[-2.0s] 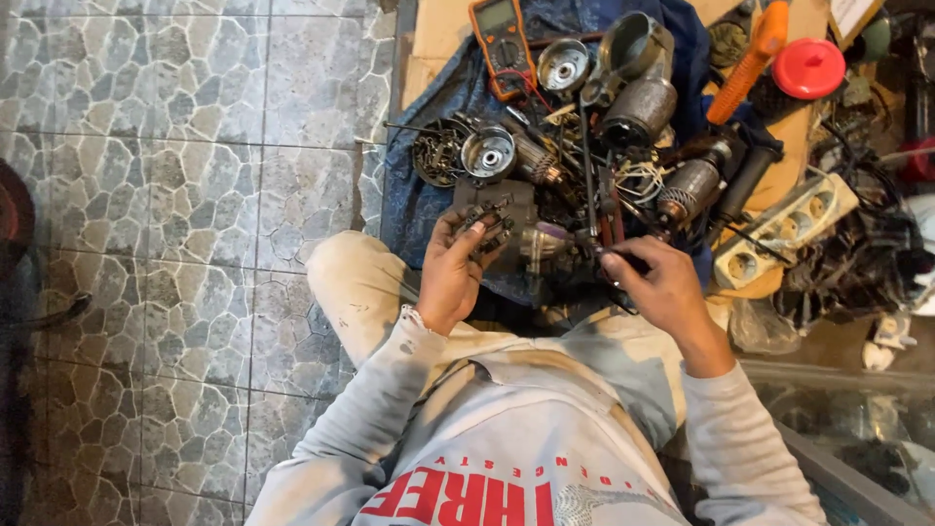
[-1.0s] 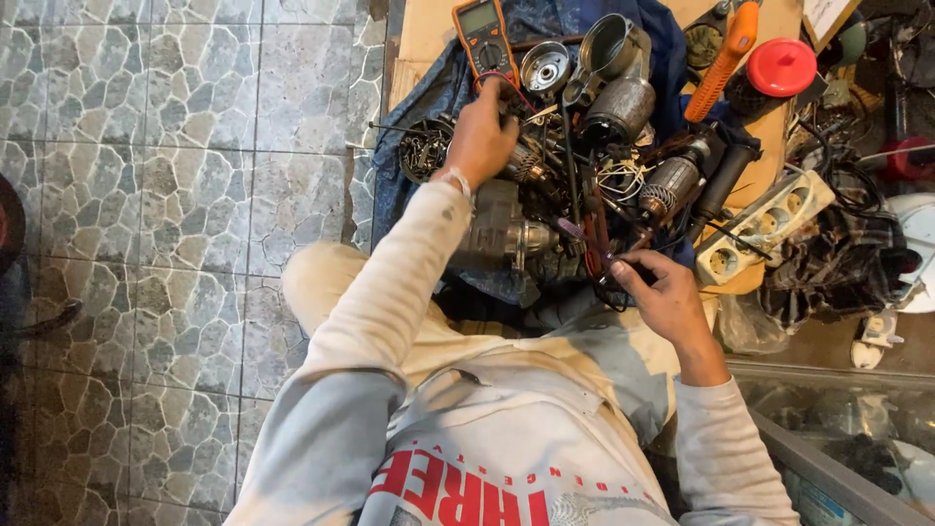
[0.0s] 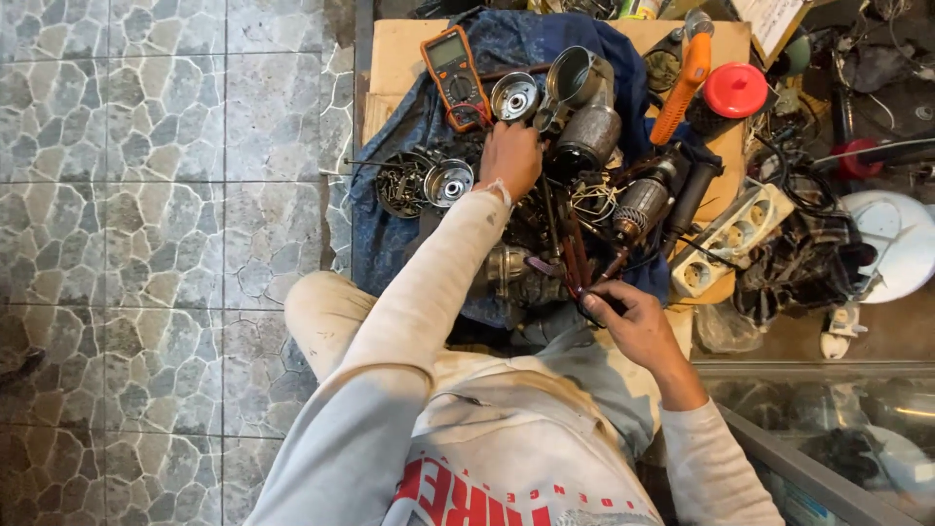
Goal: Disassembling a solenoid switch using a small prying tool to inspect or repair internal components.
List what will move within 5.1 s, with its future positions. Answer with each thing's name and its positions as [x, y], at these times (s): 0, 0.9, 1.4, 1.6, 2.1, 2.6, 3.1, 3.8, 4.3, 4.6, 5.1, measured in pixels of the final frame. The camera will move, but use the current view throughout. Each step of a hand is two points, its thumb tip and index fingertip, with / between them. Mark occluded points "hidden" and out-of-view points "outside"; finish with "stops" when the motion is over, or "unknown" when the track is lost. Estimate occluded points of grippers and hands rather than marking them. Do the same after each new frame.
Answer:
purple toothbrush: [570, 285] [571, 293] [572, 291] [570, 290] [535, 265] [523, 275] [507, 285] [500, 277] [497, 287] [495, 292] [499, 281]
reddish-brown insulating ring plate: hidden hidden hidden [533, 135] [499, 235] [473, 253] stops
left hand: [539, 149]/[533, 147] [537, 149]/[534, 152] [536, 141]/[528, 152] [518, 129]/[517, 144] [474, 233]/[471, 229] [454, 235]/[465, 240] [441, 228]/[482, 219] [413, 234]/[482, 218] stops
right hand: [591, 299]/[589, 296] [589, 307]/[586, 307] [590, 311]/[586, 311] [586, 310]/[584, 308] [556, 282]/[554, 273] [545, 290]/[545, 275] [527, 304]/[525, 290] [517, 298]/[517, 289] [507, 307]/[509, 300] [514, 312]/[514, 301] [516, 303]/[518, 295]

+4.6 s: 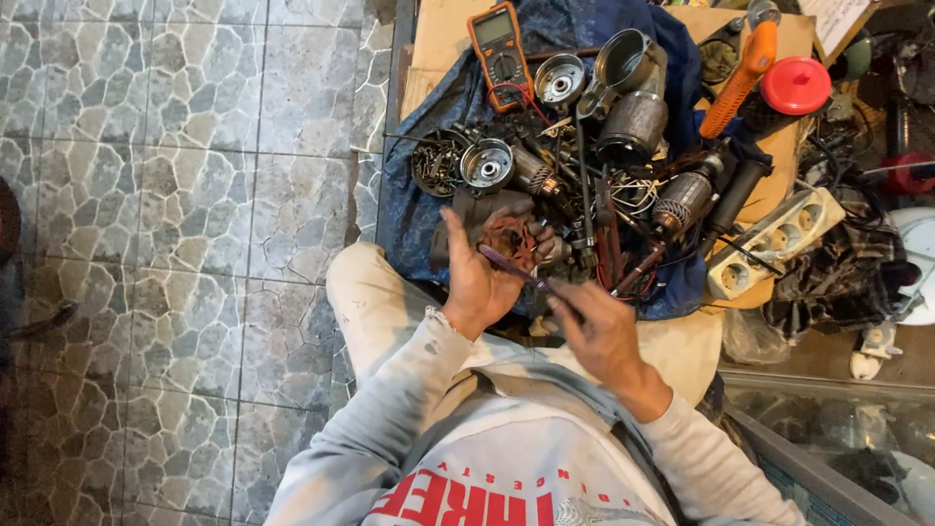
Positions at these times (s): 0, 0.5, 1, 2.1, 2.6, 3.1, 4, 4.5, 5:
purple toothbrush: [532, 279] [537, 269] [549, 262] [540, 288] [560, 274] [565, 254] [582, 252] [620, 239] [604, 229]
left hand: [453, 212]/[521, 200] [451, 213]/[526, 201] [454, 213]/[527, 200] [458, 207]/[510, 208] [451, 210]/[509, 210] [460, 212]/[526, 207] [454, 212]/[504, 209] [706, 376]/[664, 274] [725, 354]/[730, 295]
right hand: [550, 302]/[550, 290] [553, 293]/[556, 284] [562, 286]/[565, 274] [563, 310]/[567, 300] [577, 298]/[586, 290] [581, 283]/[581, 270] [593, 283]/[598, 277] [639, 278]/[643, 261] [622, 271]/[627, 252]

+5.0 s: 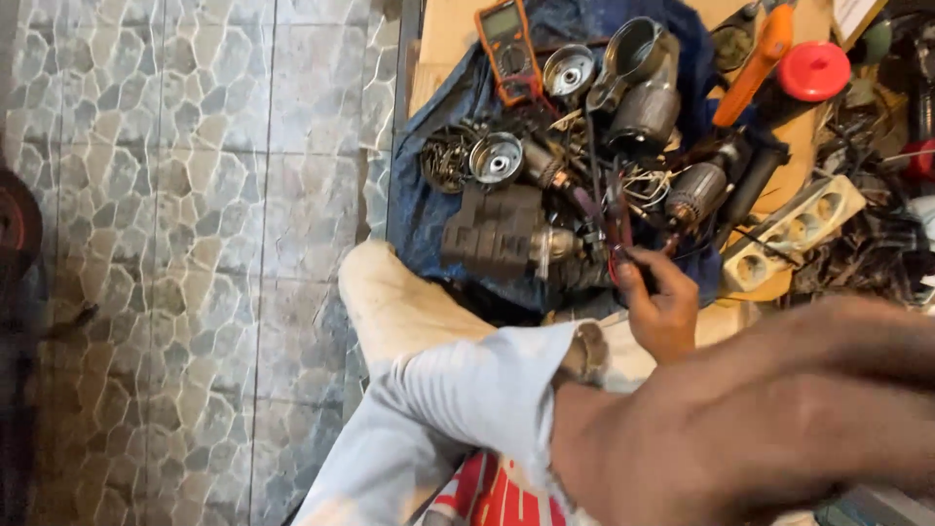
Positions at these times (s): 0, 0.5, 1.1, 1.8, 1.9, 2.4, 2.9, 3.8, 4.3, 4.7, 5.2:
purple toothbrush: [605, 231] [592, 229] [563, 281] [566, 271] [548, 294] [539, 301] [553, 275] [621, 250] [640, 256] stops
reddish-brown insulating ring plate: hidden hidden [518, 266] [501, 254] [503, 253] [505, 261] [513, 264] [548, 147] hidden hidden hidden
left hand: [718, 348]/[722, 289] [594, 236]/[637, 223] [503, 242]/[495, 249] [457, 215]/[500, 216] [460, 215]/[509, 213] [453, 217]/[506, 217] [448, 229]/[527, 231] [556, 158]/[548, 137] [564, 119]/[566, 116] [551, 120]/[550, 117] [547, 124]/[542, 119]
right hand: [624, 272]/[629, 254] [645, 296]/[644, 292] [577, 301]/[575, 287] [583, 294]/[582, 284] [567, 311]/[571, 303] [560, 316]/[560, 306] [569, 296]/[570, 286] [639, 275]/[638, 266] [653, 286]/[654, 272] [648, 289]/[648, 276] [647, 289]/[647, 277]

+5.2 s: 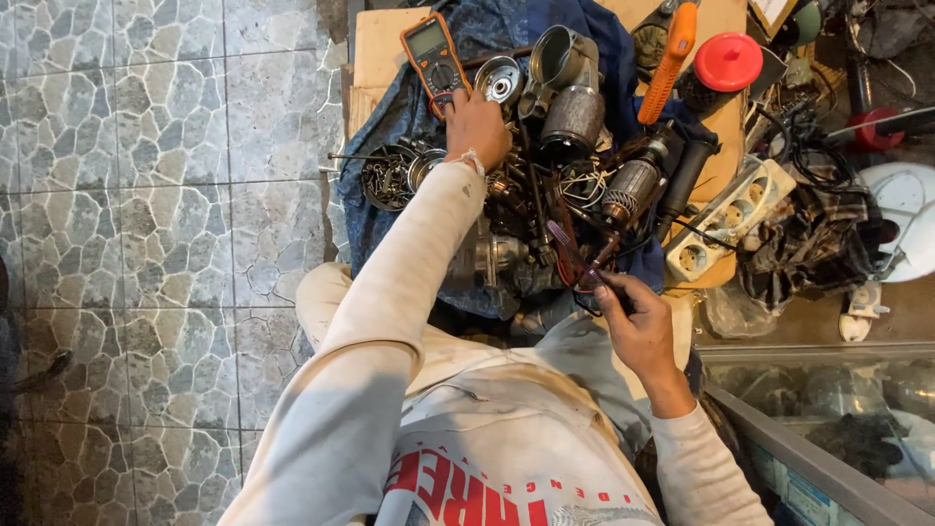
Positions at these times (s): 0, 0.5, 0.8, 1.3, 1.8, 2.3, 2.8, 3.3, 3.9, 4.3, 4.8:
purple toothbrush: [586, 263] [586, 263] [584, 263] [594, 256] [591, 255] [592, 254] [546, 258] [535, 260] [514, 276] stops
metal starter pinion gear drive: hidden hidden hidden hidden hidden hidden [477, 256] [468, 255] [462, 257] [466, 264] [463, 242]
left hand: [493, 128]/[488, 124] [499, 124]/[501, 106] [514, 165]/[512, 154] [528, 238]/[524, 212] [537, 238]/[529, 206] [512, 218]/[486, 186] [474, 263]/[446, 246] [469, 262]/[453, 258] [480, 271]/[447, 249] [492, 274]/[454, 251] [471, 258]/[449, 249]
right hand: [599, 292]/[599, 279] [599, 293]/[599, 276] [598, 292]/[598, 278] [612, 284]/[608, 274] [610, 285]/[606, 275] [605, 286]/[606, 270] [556, 283]/[554, 278] [553, 283]/[551, 272] [537, 294]/[534, 281] [532, 295]/[527, 282] [539, 295]/[535, 284]

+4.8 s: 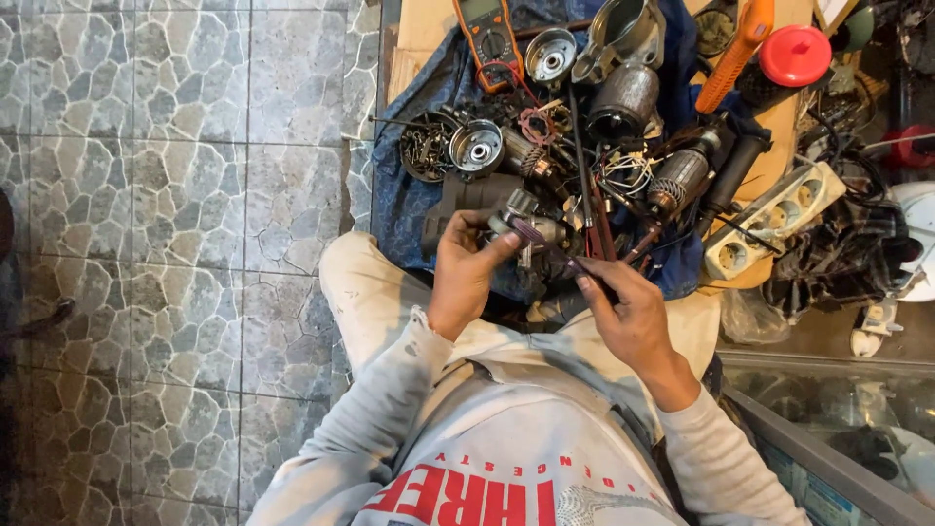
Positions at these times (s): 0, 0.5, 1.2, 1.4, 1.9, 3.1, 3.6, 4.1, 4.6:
purple toothbrush: [561, 254] [577, 253] [578, 253] [610, 235] [617, 243] [598, 257] [582, 260] [596, 256] [602, 254]
metal starter pinion gear drive: [510, 218] [530, 226] [526, 236] [518, 234] [532, 241] [526, 269] [532, 236] [533, 246] [524, 263]
left hand: [518, 235]/[493, 223] [518, 244]/[505, 223] [506, 235]/[514, 223] [489, 238]/[513, 234] [500, 237]/[527, 238] [502, 259]/[521, 243] [516, 250]/[516, 222] [501, 244]/[516, 233] [500, 258]/[509, 228]
right hand: [583, 279]/[579, 267] [594, 273]/[588, 263] [595, 270]/[592, 259] [634, 254]/[629, 242] [641, 255]/[641, 245] [616, 266]/[613, 264] [601, 273]/[598, 265] [612, 261]/[616, 251] [626, 264]/[622, 261]

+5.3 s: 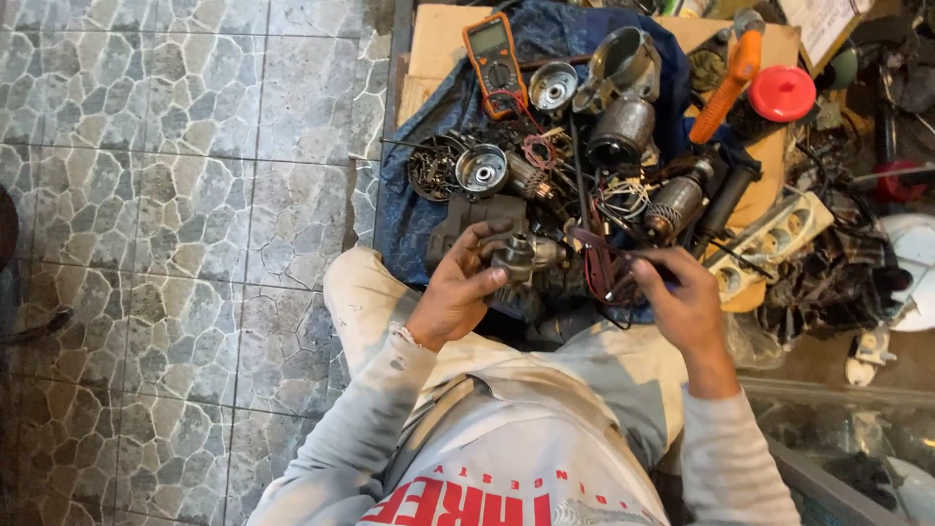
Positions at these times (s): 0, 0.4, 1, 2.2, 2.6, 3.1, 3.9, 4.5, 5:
purple toothbrush: [617, 251] [618, 251] [584, 269] [581, 285] [580, 280] [602, 250] [551, 283] [588, 269] [565, 267]
metal starter pinion gear drive: [513, 259] [514, 260] [526, 264] [520, 269] [513, 276] [514, 276] [481, 241] [500, 262] [519, 265]
left hand: [505, 271]/[505, 220] [499, 264]/[503, 242] [517, 280]/[522, 249] [513, 285]/[512, 248] [521, 298]/[519, 255] [515, 291]/[511, 242] [467, 240]/[473, 229] [480, 235]/[512, 254] [498, 237]/[520, 254]
right hand: [639, 271]/[632, 263] [636, 267]/[633, 261] [603, 279]/[599, 270] [600, 283]/[599, 273] [600, 286]/[600, 276] [619, 263]/[615, 258] [573, 294]/[571, 288] [605, 275]/[604, 268] [586, 275]/[586, 267]

